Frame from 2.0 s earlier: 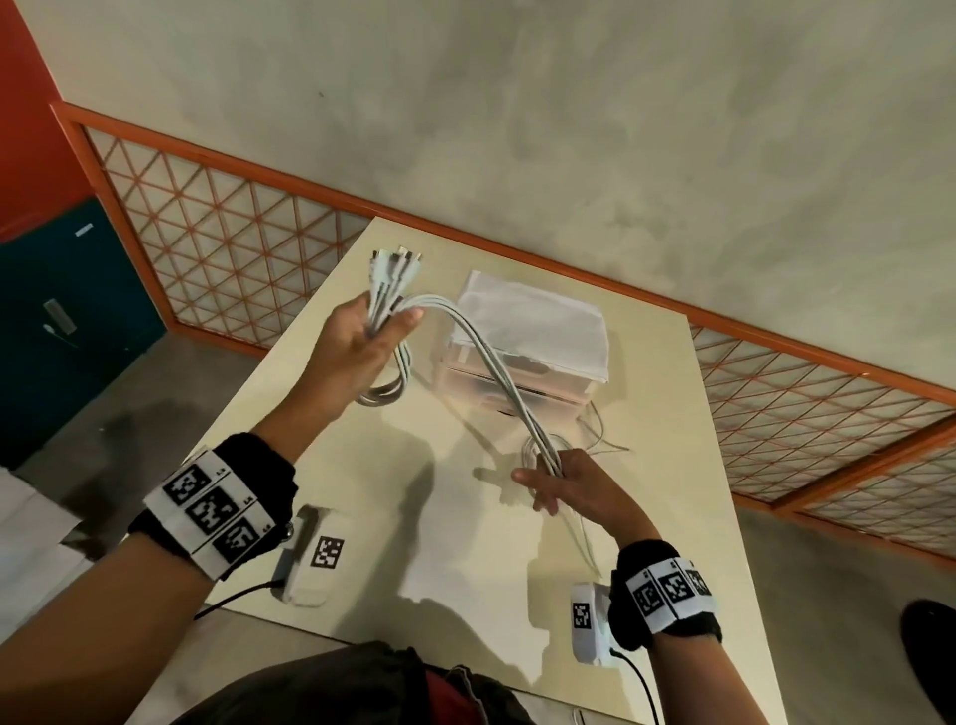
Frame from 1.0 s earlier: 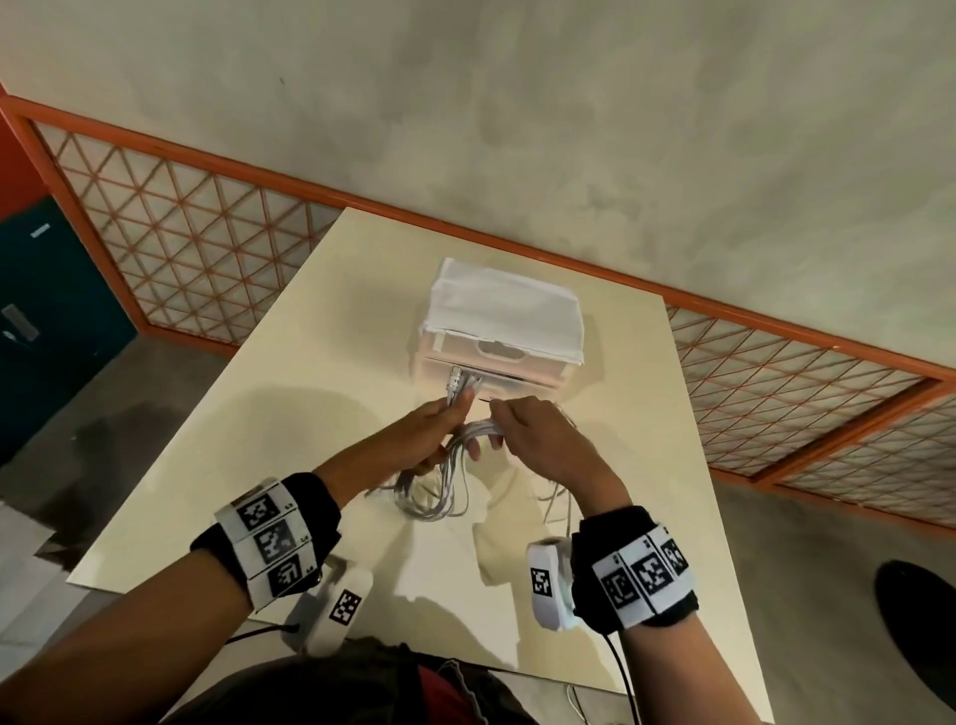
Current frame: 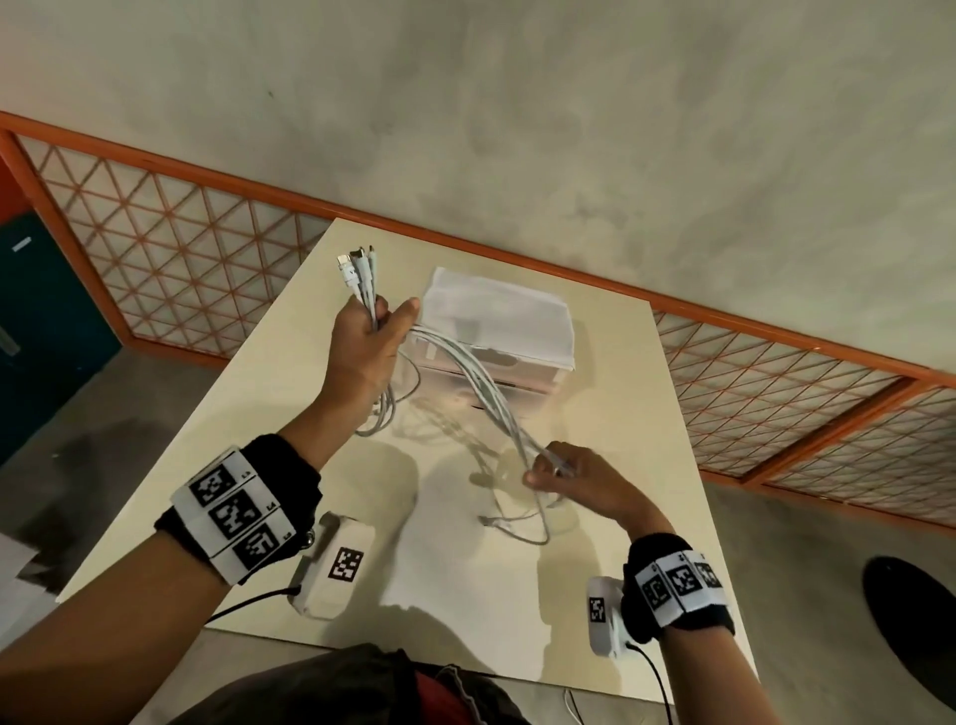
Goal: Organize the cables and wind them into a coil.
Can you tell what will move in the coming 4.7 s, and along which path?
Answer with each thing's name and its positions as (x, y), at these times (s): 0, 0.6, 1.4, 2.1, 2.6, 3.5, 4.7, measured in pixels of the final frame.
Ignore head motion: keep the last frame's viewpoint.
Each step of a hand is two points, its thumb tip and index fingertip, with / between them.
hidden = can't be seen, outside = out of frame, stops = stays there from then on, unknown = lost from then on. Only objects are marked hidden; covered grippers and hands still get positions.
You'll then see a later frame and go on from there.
bundle of white cables: (451, 353) (467, 420) (453, 456) (521, 464) (513, 428) (458, 383) (439, 358)
left hand: (410, 298)/(376, 326) (452, 359)/(415, 376) (379, 262)/(394, 301) (453, 329)/(482, 378) (450, 282)/(443, 336) (455, 312)/(455, 341) (453, 293)/(441, 323)
right hand: (522, 478)/(540, 483) (594, 521)/(590, 465) (450, 385)/(466, 402) (476, 342)/(494, 390) (529, 304)/(515, 372) (456, 343)/(445, 386) (472, 351)/(480, 350)

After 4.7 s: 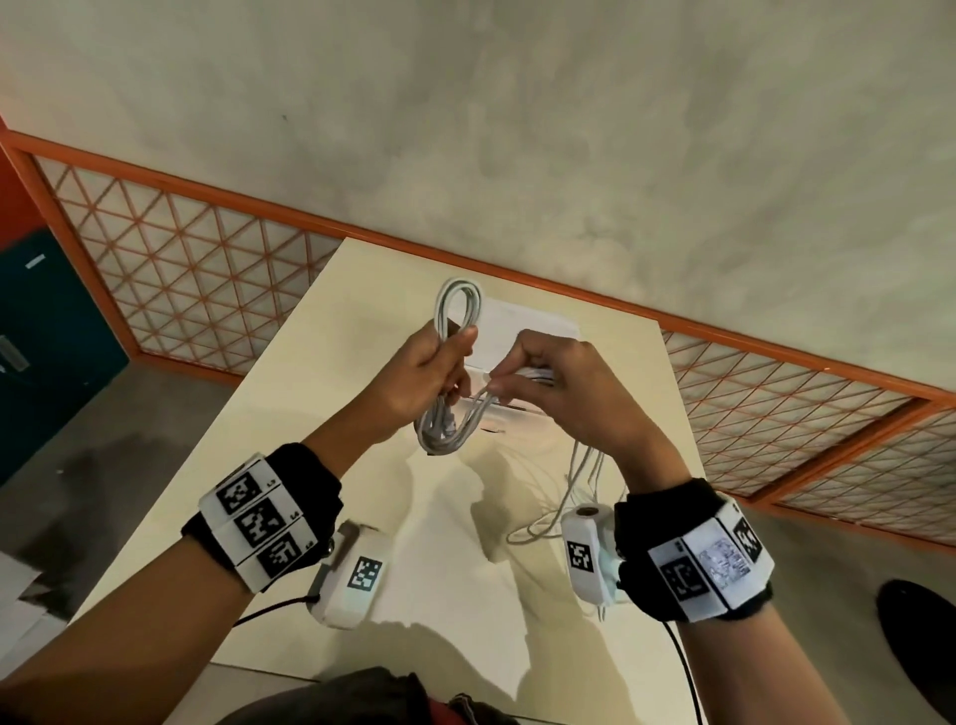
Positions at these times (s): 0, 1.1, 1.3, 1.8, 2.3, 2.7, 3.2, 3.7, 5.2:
bundle of white cables: (457, 392) (470, 422) (475, 434) (470, 389) (462, 384) (442, 386) (400, 362) (452, 371) (499, 392)
left hand: (471, 326)/(459, 356) (481, 350)/(489, 432) (481, 355)/(502, 451) (493, 371)/(486, 410) (485, 344)/(489, 378) (471, 345)/(471, 385) (405, 314)/(422, 350) (459, 319)/(471, 352) (522, 323)/(514, 361)
right hand: (491, 385)/(499, 384) (509, 351)/(521, 402) (503, 350)/(523, 332) (557, 329)/(552, 391) (493, 364)/(476, 334) (455, 381)/(464, 326) (424, 415)/(406, 365) (465, 446)/(447, 392) (560, 459)/(554, 451)

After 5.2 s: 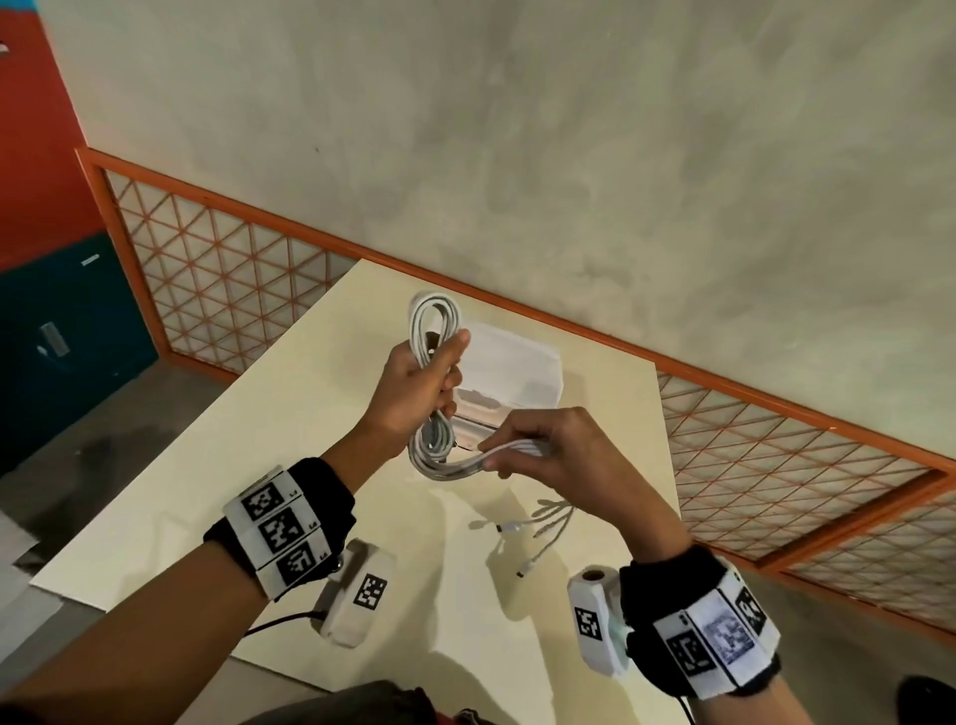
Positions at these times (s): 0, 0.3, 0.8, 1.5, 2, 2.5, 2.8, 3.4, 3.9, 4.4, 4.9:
bundle of white cables: (435, 392) (471, 405) (470, 433) (451, 451) (449, 452) (448, 469) (449, 462) (445, 412) (436, 412) (422, 423) (416, 437)
left hand: (466, 332)/(453, 365) (508, 357)/(497, 399) (514, 384)/(510, 445) (492, 416)/(480, 448) (457, 353)/(482, 455) (511, 431)/(474, 472) (478, 423)/(473, 463) (453, 361)/(466, 401) (452, 364)/(474, 370) (444, 371)/(473, 383) (452, 392)/(468, 424)
right hand: (481, 458)/(480, 451) (480, 449)/(499, 418) (465, 459)/(516, 392) (519, 399)/(536, 444) (491, 382)/(508, 419) (469, 387)/(487, 415) (485, 364)/(498, 395) (481, 378)/(469, 375) (470, 386)/(458, 359) (444, 411)/(448, 371) (439, 434)/(462, 396)

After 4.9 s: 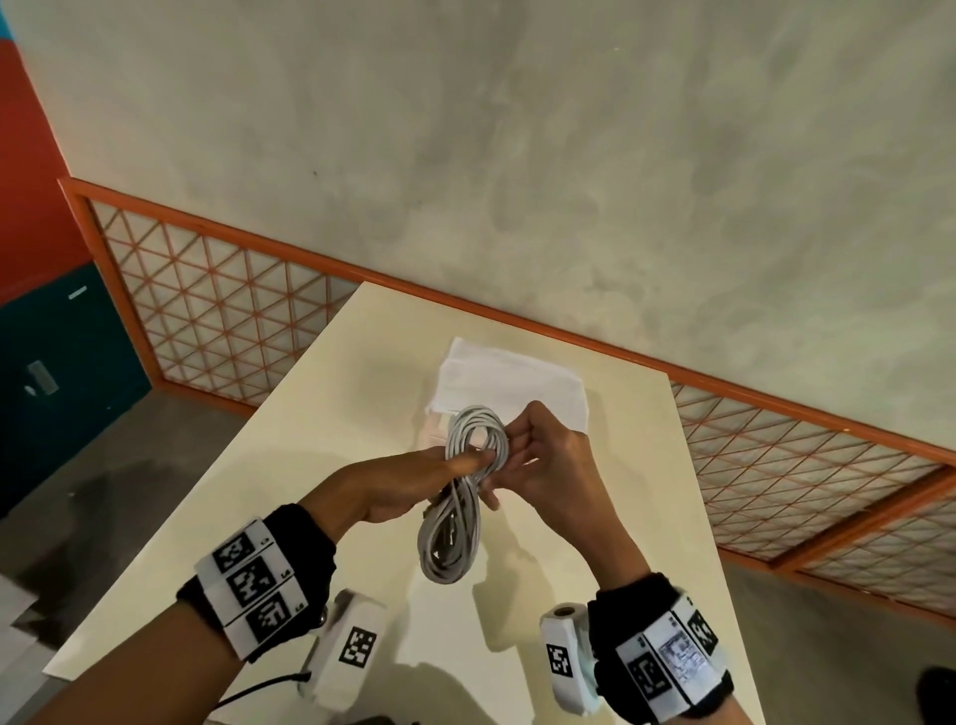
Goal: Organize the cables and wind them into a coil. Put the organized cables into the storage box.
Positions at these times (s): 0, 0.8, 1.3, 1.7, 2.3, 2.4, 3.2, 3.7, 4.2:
bundle of white cables: (462, 493) (486, 447) (482, 442) (473, 465) (482, 478) (483, 480) (491, 516) (527, 499) (553, 526)
clear plastic storage box drawer: (538, 472) (538, 472) (538, 472) (538, 472) (538, 472) (538, 472) (538, 472) (538, 472) (547, 414)
left hand: (498, 444)/(514, 474) (524, 420)/(529, 425) (515, 414)/(515, 416) (484, 360)/(478, 392) (486, 387)/(478, 402) (485, 387)/(487, 393) (503, 416)/(473, 442) (527, 413)/(517, 439) (488, 449)/(507, 471)
right hand: (485, 488)/(508, 446) (459, 487)/(463, 484) (461, 474)/(469, 457) (454, 502)/(473, 495) (468, 509)/(487, 505) (470, 510)/(487, 504) (449, 532)/(481, 530) (504, 515)/(511, 517) (538, 535)/(544, 543)

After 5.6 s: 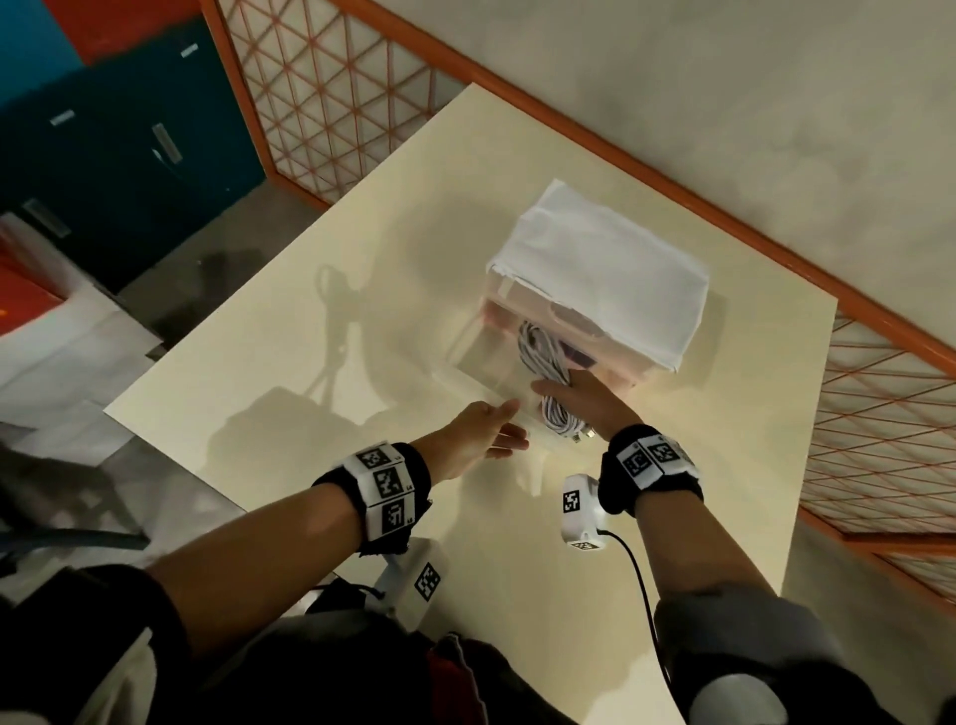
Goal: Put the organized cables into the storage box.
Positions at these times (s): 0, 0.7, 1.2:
right hand: (529, 387)/(535, 387) (540, 372)/(582, 370) (537, 371)/(609, 368)

